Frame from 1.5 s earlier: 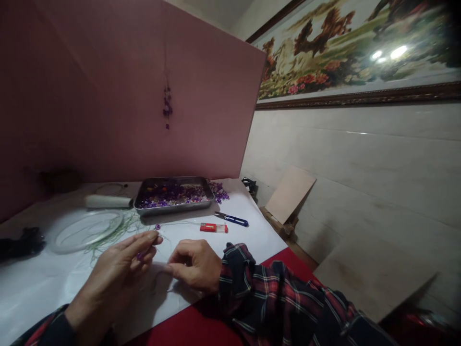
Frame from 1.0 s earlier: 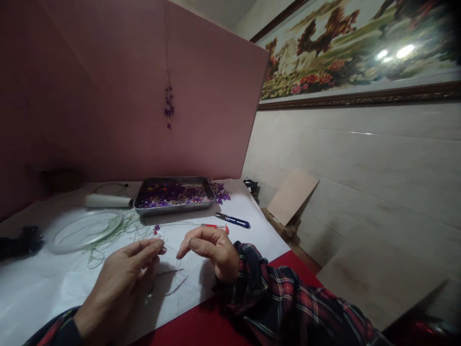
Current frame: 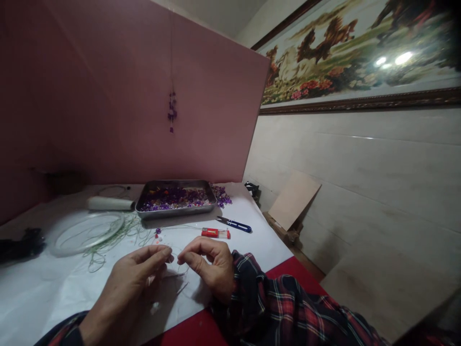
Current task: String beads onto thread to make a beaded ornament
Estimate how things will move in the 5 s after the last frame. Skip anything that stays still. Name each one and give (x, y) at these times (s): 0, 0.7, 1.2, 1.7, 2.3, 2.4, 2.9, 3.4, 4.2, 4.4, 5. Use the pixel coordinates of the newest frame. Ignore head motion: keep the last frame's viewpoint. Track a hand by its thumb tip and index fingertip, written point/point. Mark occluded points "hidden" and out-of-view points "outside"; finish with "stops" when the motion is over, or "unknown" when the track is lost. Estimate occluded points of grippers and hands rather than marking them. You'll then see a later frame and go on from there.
purple beaded ornament on white thread: (164, 263) (172, 264) (179, 268) (181, 261) (178, 270) (179, 270) (186, 277) (179, 269) (162, 267) (163, 268) (171, 284)
left hand: (176, 245)/(172, 258) (181, 251)/(177, 263) (191, 258)/(185, 274) (191, 260)/(185, 276) (188, 258)/(179, 272) (189, 258)/(180, 273) (194, 269)/(186, 286) (190, 257)/(181, 270) (178, 249)/(175, 255) (179, 250)/(175, 257) (193, 262)/(183, 283)
right hand: (182, 253)/(177, 263) (182, 257)/(179, 256) (190, 239)/(179, 243) (183, 257)/(174, 258) (197, 228)/(199, 236) (202, 222)/(203, 230) (209, 215)/(211, 221) (201, 227)/(202, 224) (163, 281)/(180, 282) (174, 263)/(185, 271) (188, 236)/(194, 249)

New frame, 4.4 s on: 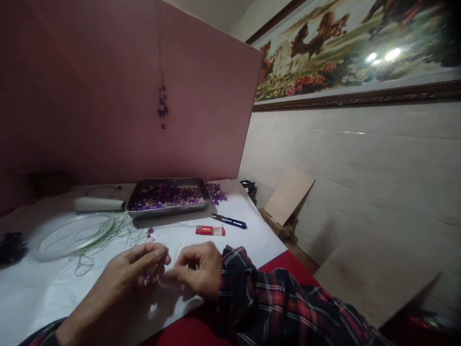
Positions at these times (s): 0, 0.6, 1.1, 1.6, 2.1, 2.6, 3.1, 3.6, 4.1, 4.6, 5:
purple beaded ornament on white thread: (154, 269) (162, 284) (162, 268) (157, 270) (154, 277) (155, 273) (155, 272) (153, 272) (153, 272) (156, 272) (159, 270)
left hand: (171, 249)/(168, 257) (186, 262)/(175, 283) (176, 257)/(169, 258) (175, 253)/(167, 262) (173, 255)/(165, 273) (169, 249)/(164, 264) (168, 250)/(163, 262) (165, 250)/(161, 255) (167, 248)/(162, 256) (169, 249)/(164, 253) (172, 251)/(168, 252)
right hand: (165, 263)/(178, 270) (180, 235)/(188, 247) (164, 256)/(177, 254) (160, 263)/(175, 266) (168, 276)/(173, 275) (170, 282)/(173, 280) (170, 283)/(171, 282) (171, 288)/(171, 288) (170, 292)/(171, 292) (172, 256)/(180, 259) (151, 281)/(172, 272)

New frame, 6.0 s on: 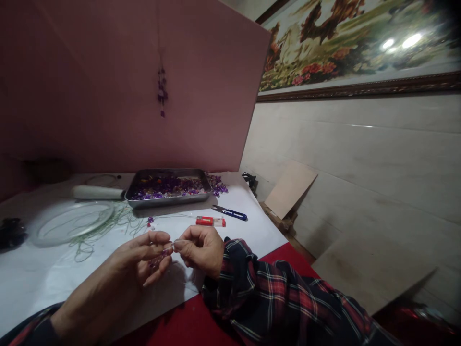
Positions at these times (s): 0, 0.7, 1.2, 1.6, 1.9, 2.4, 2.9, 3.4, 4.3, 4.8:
purple beaded ornament on white thread: (159, 259) (157, 259) (160, 253) (157, 259) (155, 260) (155, 260) (149, 256) (151, 248) (159, 244) (156, 247)
left hand: (171, 251)/(169, 238) (170, 250)/(167, 236) (168, 252)/(166, 237) (169, 253)/(168, 240) (172, 250)/(165, 238) (170, 249)/(166, 241) (167, 243)/(160, 236) (166, 239)/(157, 235) (172, 245)/(168, 247) (167, 240)/(164, 249)
right hand: (164, 242)/(180, 248) (162, 249)/(179, 253) (165, 241)/(180, 248) (181, 234)/(182, 242) (185, 227)/(191, 242) (193, 217)/(191, 232) (194, 214)/(192, 234) (184, 220)/(182, 240) (175, 252)/(180, 266) (181, 233)/(182, 244)

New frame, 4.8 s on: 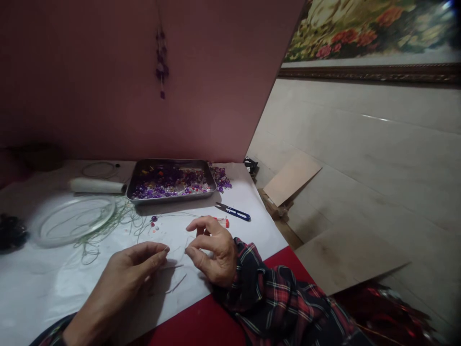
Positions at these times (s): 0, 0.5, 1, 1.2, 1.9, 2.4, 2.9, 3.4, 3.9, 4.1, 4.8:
left hand: (173, 250)/(170, 254) (174, 256)/(175, 255) (174, 257)/(175, 249) (175, 257)/(177, 256) (172, 250)/(168, 259) (171, 251)/(167, 261) (168, 247)/(163, 253) (162, 247)/(159, 249) (163, 247)/(162, 249) (163, 247)/(162, 248) (170, 253)/(172, 256)
right hand: (188, 250)/(189, 258) (176, 239)/(179, 251) (175, 244)/(178, 259) (177, 245)/(178, 257) (177, 258)/(178, 248) (174, 256)/(173, 256) (178, 268)/(182, 266) (196, 263)/(192, 263) (189, 252)/(192, 249) (195, 248)/(195, 249) (168, 237)/(171, 236)

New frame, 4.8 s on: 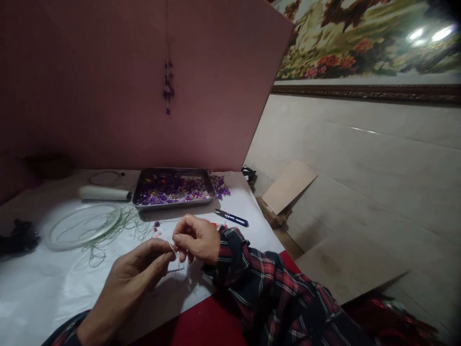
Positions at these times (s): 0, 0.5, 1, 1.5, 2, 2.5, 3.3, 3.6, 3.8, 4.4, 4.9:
purple beaded ornament on white thread: (167, 253) (167, 252) (168, 257) (163, 257) (162, 259) (165, 261) (169, 262) (171, 262) (169, 262) (170, 262) (165, 262)
left hand: (175, 252)/(176, 256) (174, 254)/(177, 240) (176, 257)/(183, 252) (172, 249)/(169, 249) (169, 246)/(165, 250) (170, 249)/(167, 253) (178, 256)/(172, 258) (179, 254)/(175, 261) (175, 253)/(173, 259) (178, 251)/(174, 259) (175, 247)/(171, 254)
right hand: (172, 239)/(175, 238) (181, 251)/(174, 251) (183, 255)/(178, 261) (182, 259)/(184, 259) (179, 253)/(178, 255) (175, 260)/(173, 264) (172, 261)/(171, 260) (176, 255)/(175, 259) (178, 253)/(176, 259) (177, 253)/(176, 258) (173, 255)/(175, 259)

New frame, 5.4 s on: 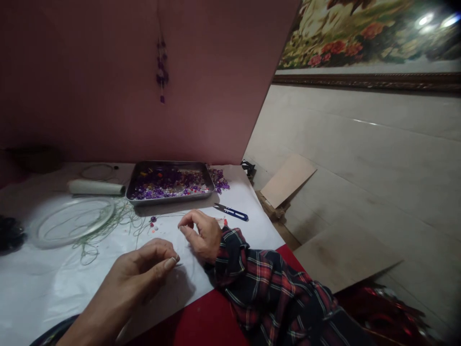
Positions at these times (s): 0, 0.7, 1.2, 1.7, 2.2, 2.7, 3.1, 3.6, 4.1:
purple beaded ornament on white thread: (174, 262) (147, 262) (140, 262) (141, 263) (153, 260) (159, 261) (160, 260) (153, 258) (149, 259)
left hand: (180, 256)/(175, 268) (160, 246)/(157, 241) (158, 242)/(155, 238) unknown
right hand: (181, 228)/(180, 231) (167, 268)/(166, 269) (159, 267)/(168, 278) (178, 251)/(175, 271) (210, 224)/(183, 249) (176, 247)/(178, 243) (179, 245)/(180, 231) (168, 263)/(172, 261) (174, 267)/(179, 267)

